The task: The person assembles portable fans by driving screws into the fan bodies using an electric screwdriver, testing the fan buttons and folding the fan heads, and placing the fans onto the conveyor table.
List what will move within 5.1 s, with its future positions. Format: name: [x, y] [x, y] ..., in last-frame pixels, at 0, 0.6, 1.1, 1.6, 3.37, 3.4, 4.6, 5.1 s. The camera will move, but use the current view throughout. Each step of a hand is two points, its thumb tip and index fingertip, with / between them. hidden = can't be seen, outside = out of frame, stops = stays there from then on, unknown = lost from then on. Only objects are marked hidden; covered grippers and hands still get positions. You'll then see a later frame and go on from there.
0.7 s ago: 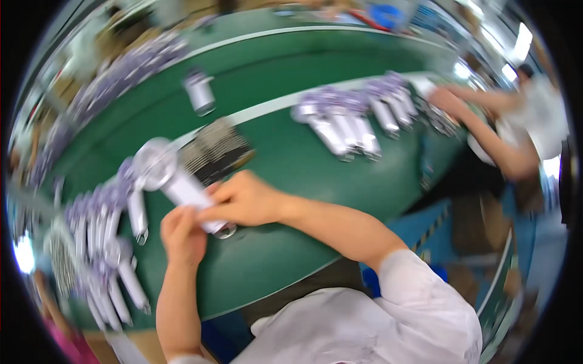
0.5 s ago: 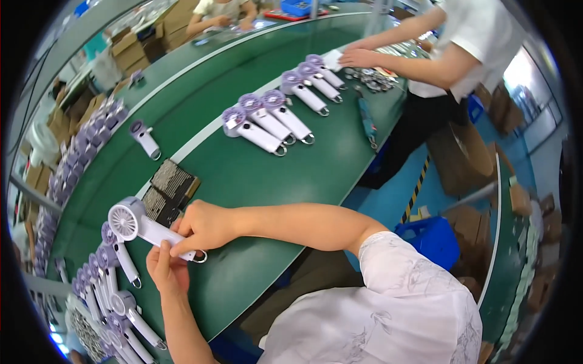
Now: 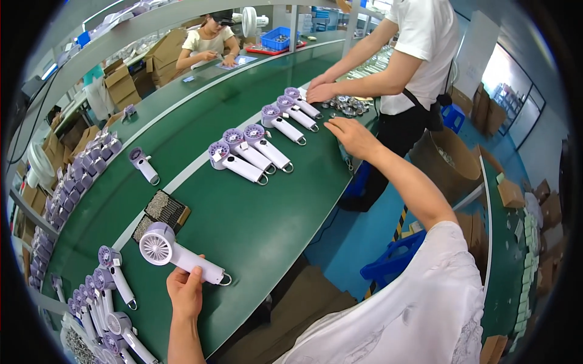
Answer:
white and purple handheld fan: [180, 257] [182, 259] [160, 263] [157, 270] stops
teal electric screwdriver: [344, 151] [339, 152] [290, 117] [117, 184] [134, 186] [133, 186] [124, 252] [132, 250]
left hand: [193, 267]/[197, 259] [198, 267]/[200, 259] [172, 266]/[180, 265] [166, 271]/[177, 274] [161, 272]/[171, 274] [160, 272]/[171, 274] [156, 269]/[169, 273] [160, 271]/[172, 275]
right hand: [336, 138]/[324, 127] [342, 148]/[328, 138] [291, 97]/[255, 105] [119, 156]/[108, 181] [122, 192]/[127, 196] [122, 188]/[126, 194] [120, 268]/[127, 268] [131, 284]/[137, 275]

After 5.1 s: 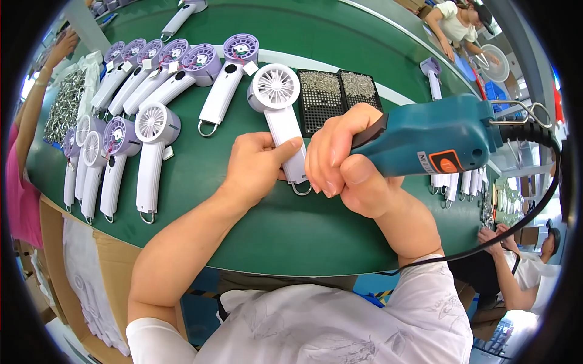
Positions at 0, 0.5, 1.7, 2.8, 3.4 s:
white and purple handheld fan: [282, 124] [276, 117] [279, 117] [330, 197] [335, 208]
teal electric screwdriver: [414, 141] [426, 190] [397, 202] [381, 150] [380, 149]
left hand: [295, 137]/[294, 150] [294, 130]/[296, 143] [295, 131]/[295, 139] [312, 218]/[316, 198] [330, 193]/[347, 144]
right hand: [352, 167]/[341, 148] [374, 217]/[351, 166] [304, 208]/[324, 179] [362, 168]/[361, 155] [362, 166]/[364, 157]

